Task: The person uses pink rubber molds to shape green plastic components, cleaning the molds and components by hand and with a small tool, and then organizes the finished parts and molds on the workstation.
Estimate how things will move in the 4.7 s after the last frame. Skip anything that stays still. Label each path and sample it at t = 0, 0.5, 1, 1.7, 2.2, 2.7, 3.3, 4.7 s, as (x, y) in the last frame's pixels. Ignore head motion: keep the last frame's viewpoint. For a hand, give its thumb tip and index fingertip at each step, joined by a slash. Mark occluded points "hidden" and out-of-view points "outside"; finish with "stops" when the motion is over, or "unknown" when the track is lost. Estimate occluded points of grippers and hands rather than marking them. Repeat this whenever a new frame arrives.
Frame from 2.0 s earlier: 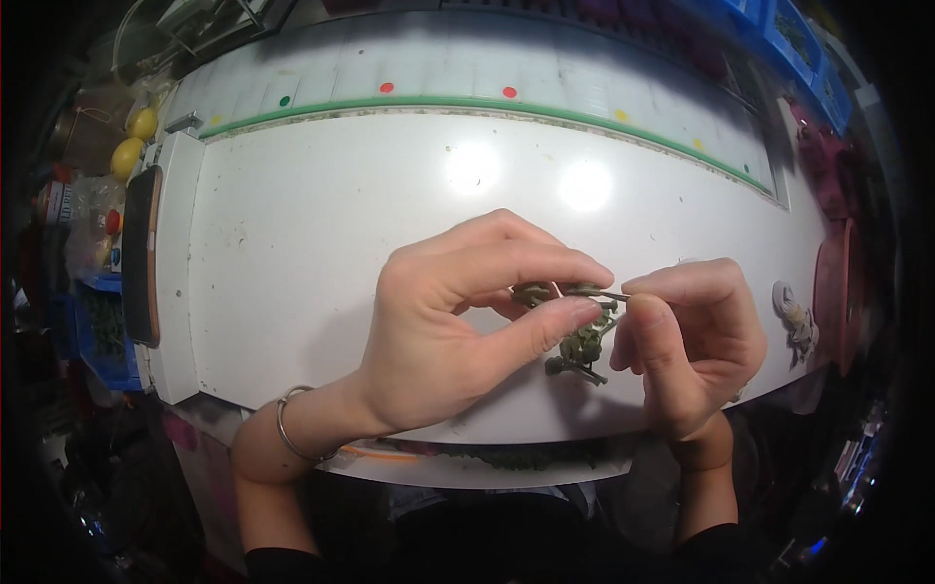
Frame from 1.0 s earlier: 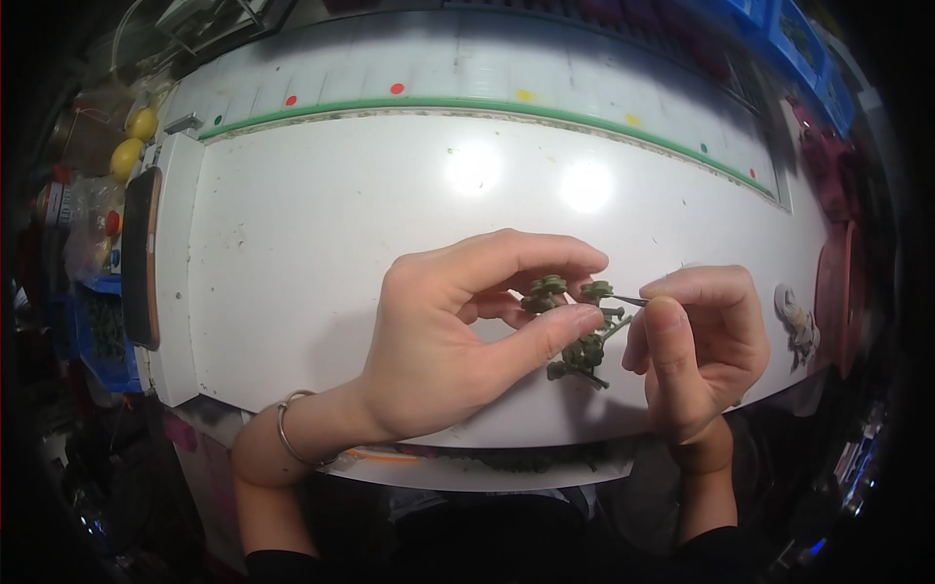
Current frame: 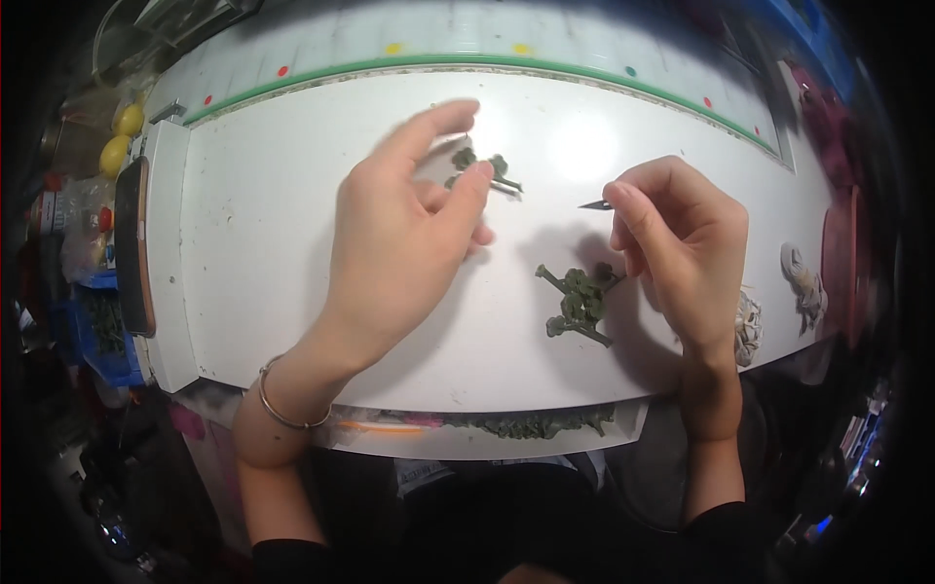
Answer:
small pointed metal blade: (598, 206) (650, 178) (690, 194) (702, 243) (702, 260) (719, 225) (668, 250) hidden
green plastic three-flower sprig: (580, 292) (598, 284) (614, 254) (619, 242) (626, 243) (645, 246) (649, 257) (639, 240)
left hand: (486, 171)/(477, 128) (593, 314)/(598, 262) (587, 273)/(610, 209) (597, 277)/(580, 156) (594, 266)/(586, 164) (588, 262)/(605, 214) (583, 266)/(596, 199) (582, 250)/(585, 187)
right hand: (613, 187)/(615, 201) (672, 170)/(670, 180) (712, 191)/(707, 189) (719, 256)/(729, 231) (705, 286)/(721, 256) (728, 249)/(740, 221) (673, 266)/(683, 234) (643, 275)/(679, 239)

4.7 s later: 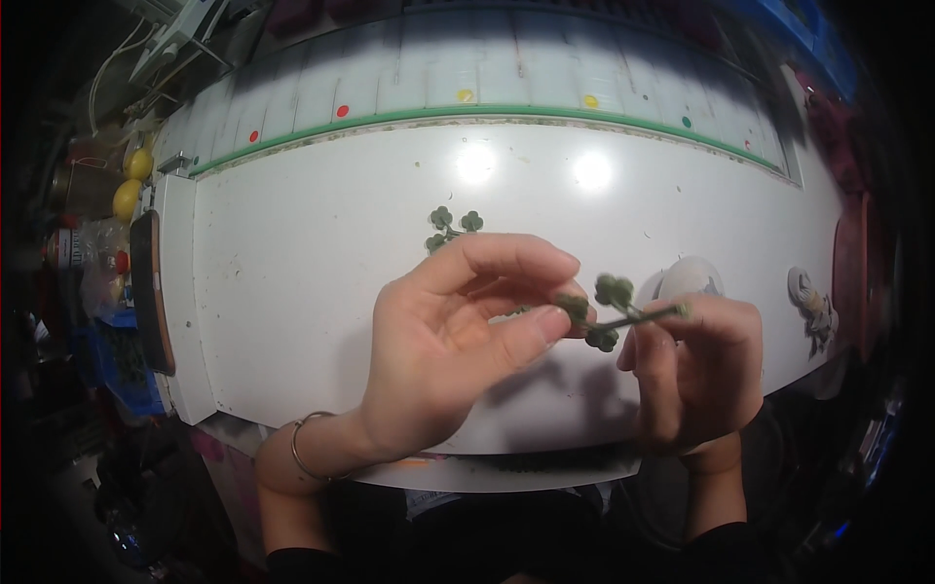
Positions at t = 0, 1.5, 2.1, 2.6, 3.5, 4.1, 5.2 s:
small pointed metal blade: hidden (601, 279) (613, 334) (609, 315) (629, 275) (623, 277) (581, 334)
green plastic three-flower sprig: (611, 311) (417, 206) stops
green plastic three-flower sprig: hidden (547, 292) (564, 321) (574, 328) (581, 294) (575, 295) (514, 308)
left hand: (551, 323)/(559, 254) (544, 312)/(529, 276) (539, 328)/(557, 272) (541, 311)/(552, 242) (531, 293)/(551, 255) (534, 298)/(544, 248) (538, 348)/(546, 280)
right hand: (624, 334)/(658, 303) (622, 291)/(630, 276) (626, 339)/(649, 319) (623, 326)/(641, 301) (637, 288)/(649, 267) (630, 291)/(641, 271) (575, 352)/(587, 331)

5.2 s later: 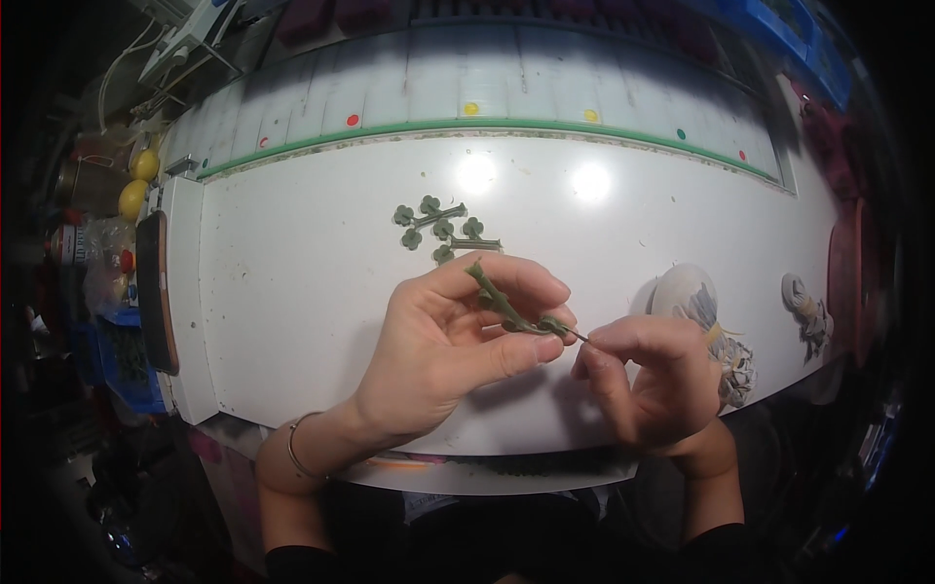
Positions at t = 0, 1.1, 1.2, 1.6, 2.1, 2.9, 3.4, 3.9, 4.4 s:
small pointed metal blade: (579, 336) (588, 300) (589, 300) (592, 297) (595, 295) (561, 344) (585, 343) (590, 321) (593, 334)
green plastic three-flower sprig: (516, 310) (559, 291) (561, 289) (503, 265) (418, 229) stops
green plastic three-flower sprig: (544, 337) (544, 337) (544, 337) (544, 337) (540, 320) (524, 294) (524, 305) (544, 328) (545, 329)
left hand: (538, 349)/(546, 284) (534, 322)/(549, 271) (531, 320)/(547, 265) (479, 275)/(483, 218) (540, 339)/(545, 287) (506, 273)/(524, 245) (510, 295)/(524, 248) (540, 351)/(557, 290) (531, 348)/(558, 313)
right hand: (573, 353)/(584, 332) (611, 308)/(626, 295) (611, 307)/(625, 294) (609, 304)/(619, 291) (609, 301)/(619, 286) (581, 343)/(594, 332) (589, 346)/(615, 329) (607, 331)/(614, 305) (588, 346)/(620, 320)

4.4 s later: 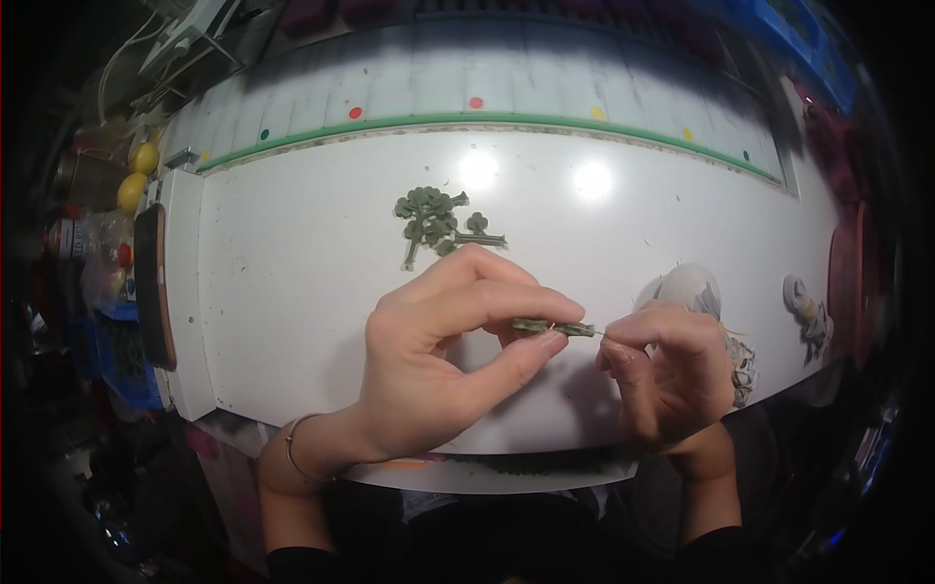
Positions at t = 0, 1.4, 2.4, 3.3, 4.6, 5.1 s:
green plastic three-flower sprig: (552, 327) (550, 326) (550, 319) (558, 315) (547, 364) (547, 369)
left hand: (536, 347)/(564, 312) (527, 337)/(548, 313) (537, 334)/(546, 293) (532, 331)/(552, 289) (539, 327)/(571, 317) (540, 328)/(571, 330)

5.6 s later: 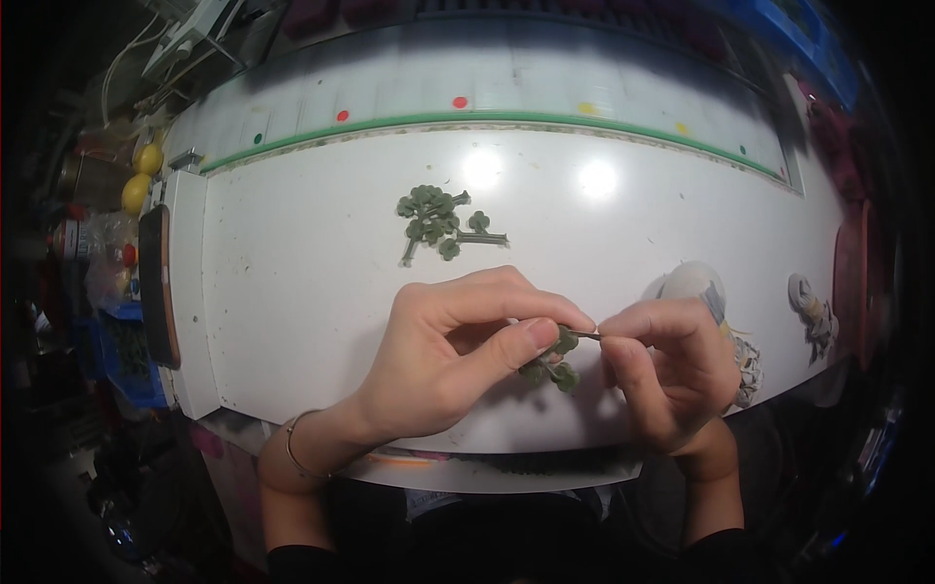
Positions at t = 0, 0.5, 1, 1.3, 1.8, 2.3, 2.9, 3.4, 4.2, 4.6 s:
small pointed metal blade: (589, 334) (589, 343) (598, 320) (611, 319) hidden hidden hidden hidden hidden hidden
green plastic three-flower sprig: (551, 362) (555, 352) (554, 329) (567, 300) (542, 232) (547, 220) (521, 228) (507, 243) (523, 301) (371, 177)
left hand: (545, 329)/(571, 327) (544, 331)/(573, 324) (533, 308)/(559, 282) (532, 301)/(544, 281) (529, 230)/(520, 226) (534, 246)/(545, 215) (480, 219)/(506, 215) (529, 281)/(533, 262) (535, 357)/(539, 325) (404, 219)/(423, 212)
right hand: (596, 342)/(615, 319) (597, 344)/(617, 324) (609, 330)/(624, 313) (620, 327)/(635, 310) (474, 475)/(450, 462) (428, 462)/(428, 452) (547, 280)/(562, 250) (556, 288)/(564, 271) (566, 342)/(557, 384) (536, 437)/(566, 424)

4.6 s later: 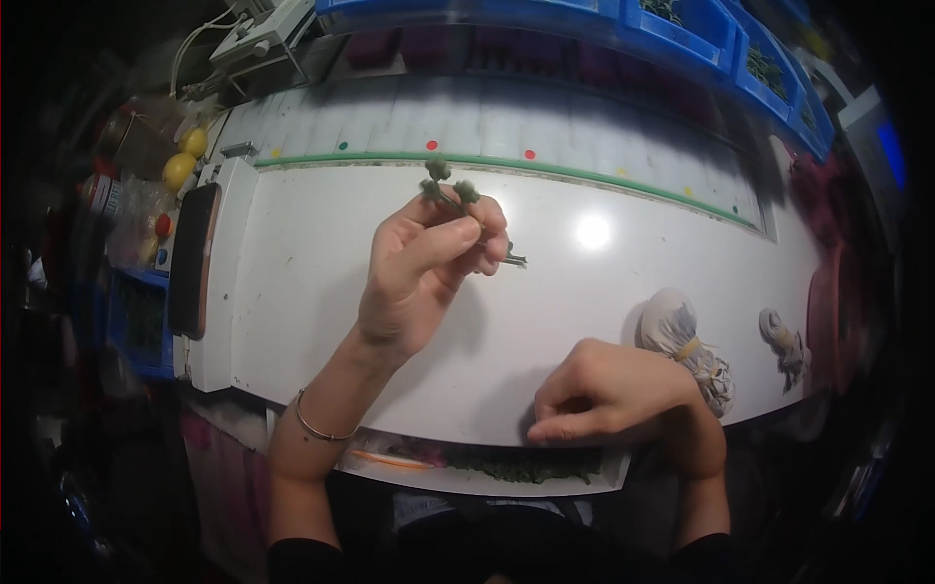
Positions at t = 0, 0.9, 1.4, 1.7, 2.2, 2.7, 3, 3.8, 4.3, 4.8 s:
green plastic three-flower sprig: (505, 255) (540, 234) (523, 254) (526, 249) (544, 263) (551, 278) (544, 262) (405, 174) (402, 226) hidden
green plastic three-flower sprig: (459, 237) (459, 237) (459, 237) (459, 237) (459, 237) (459, 237) (459, 237) (459, 237) (476, 230) (506, 239)
green plastic three-flower sprig: (449, 191) (483, 266) (486, 278) (487, 278) (499, 285) (501, 291) (493, 277) hidden hidden hidden
left hand: (469, 226)/(481, 224) (537, 263)/(533, 262) (537, 268)/(537, 268) (539, 273)/(538, 275) (551, 293)/(549, 291) (554, 305)/(556, 295) (547, 282)/(553, 272) (412, 187)/(419, 160) (409, 157)/(416, 173) (534, 261)/(535, 255)
right hand: (541, 425)/(565, 419) (559, 265)/(573, 257) (546, 281)/(555, 267) (550, 287)/(557, 274) (567, 297)/(563, 313) (580, 299)/(578, 332) (577, 286)/(581, 316) (483, 266)/(483, 245) (490, 269)/(496, 260) (547, 264)/(553, 244)

